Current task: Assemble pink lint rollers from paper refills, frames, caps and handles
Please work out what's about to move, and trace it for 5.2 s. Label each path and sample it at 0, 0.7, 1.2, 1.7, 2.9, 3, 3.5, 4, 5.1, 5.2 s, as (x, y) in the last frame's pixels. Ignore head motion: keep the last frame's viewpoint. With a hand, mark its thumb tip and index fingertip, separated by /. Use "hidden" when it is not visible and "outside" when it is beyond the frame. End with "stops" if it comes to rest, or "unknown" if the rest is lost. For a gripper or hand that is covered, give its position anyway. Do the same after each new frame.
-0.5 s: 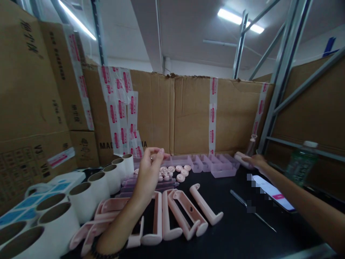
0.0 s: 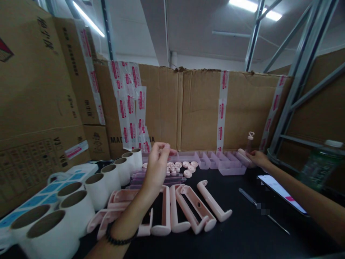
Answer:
white paper refill roll: hidden hidden hidden hidden (188, 163) (184, 167) (167, 159) (172, 160) (185, 168) (186, 168)
round pink end cap: hidden hidden hidden hidden hidden hidden (188, 172) (194, 167) (198, 164) (198, 165)
left hand: (170, 145)/(170, 148) (167, 147)/(168, 149) (171, 154)/(172, 155) (197, 197)/(200, 195) (173, 143)/(186, 152) (182, 145)/(186, 152) (166, 144)/(172, 152) (176, 146)/(174, 151) (195, 173)/(195, 161) (196, 175)/(196, 163)
right hand: (246, 154)/(249, 158) (222, 157)/(220, 157) (202, 179)/(210, 181) unknown

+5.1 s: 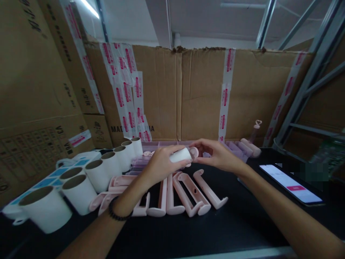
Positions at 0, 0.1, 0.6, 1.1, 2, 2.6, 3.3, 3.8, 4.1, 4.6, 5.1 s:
white paper refill roll: (180, 156) (181, 157) (181, 155) (176, 160) (167, 147) (166, 143) (167, 144) (167, 143) (174, 149) (178, 158) (171, 153)
round pink end cap: (194, 153) (193, 153) (190, 151) (185, 150) (156, 138) (155, 140) (153, 142) (153, 138) (167, 134) (168, 142) (158, 143)
round pink end cap: hidden hidden hidden hidden hidden (185, 146) (182, 146) (183, 147) (180, 164) (184, 175) (179, 167)
left hand: (190, 161)/(190, 150) (191, 163)/(192, 152) (192, 157)/(181, 152) (187, 152)/(182, 148) (162, 137)/(158, 139) (163, 137)/(156, 140) (165, 138)/(159, 140) (166, 137)/(158, 139) (173, 139)/(171, 135) (173, 144)/(172, 143) (164, 142)/(165, 145)
right hand: (195, 162)/(190, 149) (194, 163)/(189, 148) (191, 158)/(183, 142) (190, 157)/(181, 138) unknown

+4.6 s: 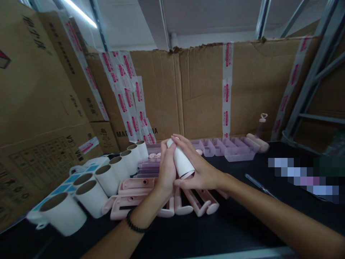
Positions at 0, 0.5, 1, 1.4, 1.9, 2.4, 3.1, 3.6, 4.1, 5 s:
white paper refill roll: (181, 159) (174, 154) (166, 155) (167, 154) (163, 155) (163, 154) (181, 156) (164, 155) (177, 160) (189, 169)
round pink end cap: (171, 143) (161, 145) (152, 147) (153, 148) (151, 150) (151, 149) (154, 146) (156, 144) (169, 146) hidden
round pink end cap: (188, 175) (183, 167) (179, 162) (180, 161) (175, 159) (173, 159) hidden hidden (184, 175) hidden
pink roller frame: (223, 193) (223, 193) (223, 193) (223, 193) (223, 193) (223, 193) (223, 193) (213, 182) (210, 160) (203, 173)
left hand: (175, 144)/(175, 144) (167, 144)/(168, 146) (156, 147)/(157, 151) (156, 147)/(157, 151) (156, 147)/(157, 151) (157, 146)/(157, 150) (178, 144)/(177, 141) (158, 145)/(160, 146) (174, 147)/(171, 147) (187, 153)/(186, 147)
right hand: (174, 186)/(172, 139) (172, 183)/(174, 140) (175, 168)/(168, 147) (175, 167)/(169, 146) (176, 169)/(174, 147) (175, 169)/(172, 147) (179, 178)/(181, 130) (206, 177)/(210, 177) (203, 143)/(202, 151) (198, 144)/(194, 153)

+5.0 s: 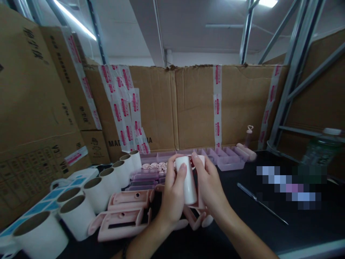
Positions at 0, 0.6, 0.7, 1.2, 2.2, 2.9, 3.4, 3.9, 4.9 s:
white paper refill roll: (186, 180) (194, 183) (197, 185) (196, 186) hidden (162, 169) (168, 171) (170, 173) (182, 171)
pink roller frame: (200, 183) (205, 186) (206, 188) (204, 190) hidden (172, 165) (178, 167) (180, 169) (182, 162)
translucent purple handle: hidden hidden hidden hidden (175, 173) (202, 150) (201, 160) (200, 162) (172, 138)
left hand: (184, 164)/(183, 158) (198, 169)/(199, 159) (201, 172)/(202, 159) (199, 174)/(198, 155) unknown
right hand: (194, 156)/(190, 164) (206, 155)/(201, 165) (210, 156)/(202, 166) (209, 160)/(196, 159) (178, 180)/(176, 179) (197, 154)/(200, 148) (193, 160)/(201, 161) (191, 164)/(198, 164) (167, 147)/(175, 147)

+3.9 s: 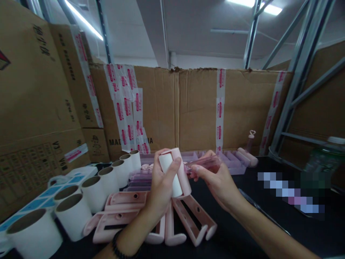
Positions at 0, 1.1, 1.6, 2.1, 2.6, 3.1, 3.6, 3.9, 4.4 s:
white paper refill roll: (171, 175) (183, 174) (154, 172) (156, 192) (152, 183) (149, 174) (148, 176) (150, 170) (180, 172)
pink roller frame: (181, 172) (184, 164) (156, 168) (159, 187) (159, 177) (158, 168) (156, 167) (156, 163) (174, 162)
translucent purple handle: (203, 165) (175, 140) (138, 141) (158, 149) (180, 163) (185, 168) (185, 166) (181, 161) (162, 144)
pink heart-loop handle cap: hidden hidden hidden (180, 151) (189, 154) (195, 161) (193, 160) (191, 151) (149, 127)
left hand: (180, 158)/(170, 153) (184, 160)/(180, 154) (155, 145)/(151, 148) (169, 147)/(165, 147) (188, 164)/(187, 167) (195, 171)/(187, 175) (195, 169)/(186, 171) (189, 164)/(185, 161) (171, 145)/(169, 151)
right hand: (194, 167)/(201, 167) (169, 149)/(177, 149) (180, 157)/(180, 158) (180, 148)/(184, 151) (189, 154)/(194, 152) (191, 164)/(198, 168) (193, 158)/(202, 169) (191, 147)/(200, 158) (219, 150)/(216, 149)

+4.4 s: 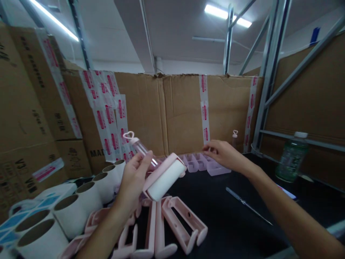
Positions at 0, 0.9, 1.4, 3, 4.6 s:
white paper refill roll: (166, 181) (161, 175) (167, 178) (175, 191) (236, 160)
pink roller frame: (160, 171) (152, 172) (158, 175) (169, 179) (238, 157)
translucent purple handle: (146, 153) (128, 166) (135, 168) (157, 159) (233, 148)
pink heart-loop handle cap: (131, 137) (112, 159) (119, 160) (141, 141) (234, 138)
translucent purple roller cover: (218, 168) (223, 162) (201, 177) (176, 193) (237, 162)
left hand: (155, 154)/(155, 160) (142, 158)/(145, 165) (146, 160)/(150, 166) (157, 160)/(165, 166) (154, 158)/(156, 162)
right hand: (205, 154)/(202, 153) (226, 152)/(214, 151) (204, 160)/(192, 168) (184, 169)/(185, 158) (246, 143)/(248, 141)

